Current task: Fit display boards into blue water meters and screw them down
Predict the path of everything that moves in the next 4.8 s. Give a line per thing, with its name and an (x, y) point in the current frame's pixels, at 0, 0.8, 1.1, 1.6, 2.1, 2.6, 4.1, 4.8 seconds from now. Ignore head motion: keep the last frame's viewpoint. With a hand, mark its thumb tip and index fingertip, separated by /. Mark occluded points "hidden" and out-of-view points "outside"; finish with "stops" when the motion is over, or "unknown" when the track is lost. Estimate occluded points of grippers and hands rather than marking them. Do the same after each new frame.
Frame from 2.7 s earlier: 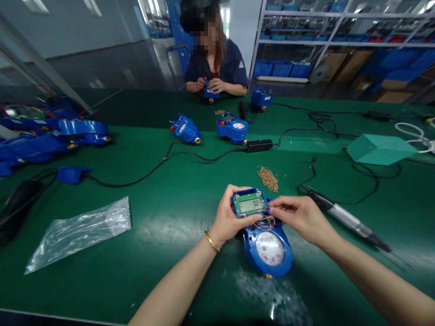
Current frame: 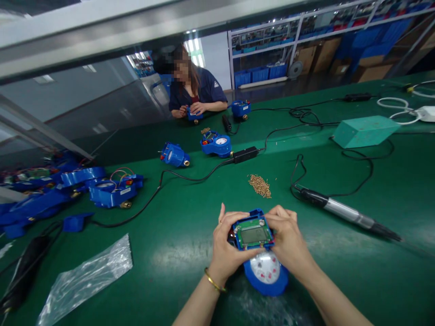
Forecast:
green LCD display board: (253, 234) (248, 225) (250, 226) (250, 227) (250, 228) (252, 229) (254, 224) (255, 225)
left hand: (266, 250)/(249, 217) (262, 236)/(244, 214) (264, 238)/(245, 215) (265, 241)/(247, 216) (265, 242)/(247, 217) (268, 252)/(248, 216) (261, 246)/(247, 211) (257, 240)/(250, 218)
right hand: (264, 229)/(260, 238) (265, 229)/(258, 233) (268, 227)/(259, 231) (274, 234)/(268, 231) (265, 238)/(263, 224) (265, 235)/(267, 222) stops

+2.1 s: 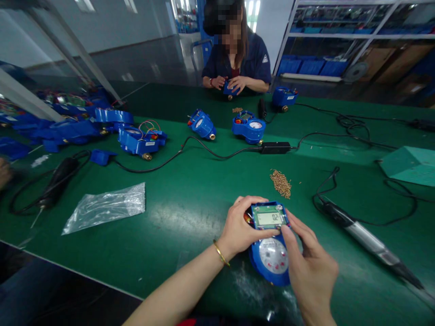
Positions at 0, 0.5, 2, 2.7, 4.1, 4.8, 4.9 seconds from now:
left hand: (282, 234)/(269, 205) (284, 244)/(271, 205) (277, 237)/(272, 200) (272, 230)/(272, 208) (272, 231)/(274, 207) stops
right hand: (285, 231)/(284, 218) (285, 229)/(286, 217) (285, 227)/(290, 213) (283, 229)/(289, 214) (285, 233)/(286, 216) (278, 223)/(272, 204) (277, 221)/(272, 204)

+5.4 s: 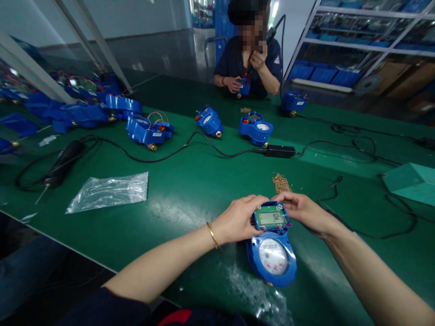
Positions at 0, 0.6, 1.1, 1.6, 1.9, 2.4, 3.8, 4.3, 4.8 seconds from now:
right hand: (275, 212)/(275, 206) (289, 252)/(272, 234) (285, 253)/(272, 233) (287, 251)/(272, 236) (297, 232)/(298, 222) (279, 228)/(283, 214) (274, 234)/(277, 212) (278, 223)/(279, 219) (275, 218)/(290, 216)

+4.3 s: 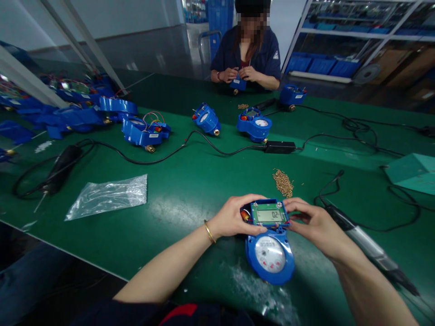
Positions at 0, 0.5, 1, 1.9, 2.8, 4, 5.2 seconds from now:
green LCD display board: (268, 214) (272, 215) (273, 218) (273, 217) (273, 217) (275, 216) (277, 216)
left hand: (269, 234)/(271, 201) (273, 238)/(275, 204) (275, 238)/(276, 204) (274, 236)/(275, 203) (271, 245)/(274, 201) (273, 235)/(272, 196) (271, 234)/(278, 201)
right hand: (280, 221)/(281, 217) (277, 216)/(292, 214) (303, 223)/(297, 217) (290, 230)/(285, 214) (285, 227)/(286, 209) (283, 226)/(286, 205) (281, 227)/(286, 203)

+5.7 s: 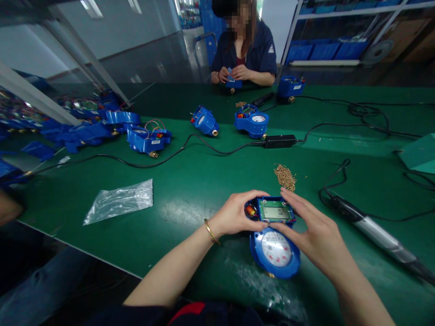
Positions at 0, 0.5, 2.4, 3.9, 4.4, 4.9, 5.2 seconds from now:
green LCD display board: (275, 211) (278, 214) hidden (289, 215) (284, 216) stops
left hand: (269, 230)/(272, 199) (273, 229)/(275, 194) (276, 227)/(273, 226) (279, 228)/(284, 195) (272, 218)/(280, 198) (261, 227)/(277, 194) (275, 230)/(275, 196)

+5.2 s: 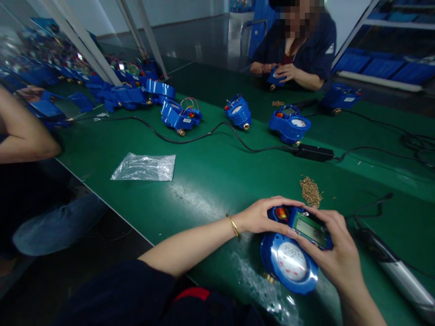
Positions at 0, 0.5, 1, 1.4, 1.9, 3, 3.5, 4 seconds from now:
left hand: (300, 238)/(306, 205) (301, 243)/(306, 213) (305, 245)/(311, 216) (308, 247)/(313, 217) (303, 242)/(308, 214) unknown
right hand: (296, 230)/(305, 209) (309, 244)/(317, 208) (308, 244)/(314, 215) (320, 255)/(336, 218) (326, 256)/(322, 240) (327, 192)/(320, 191) (288, 202)/(292, 207) (295, 206)/(290, 206)

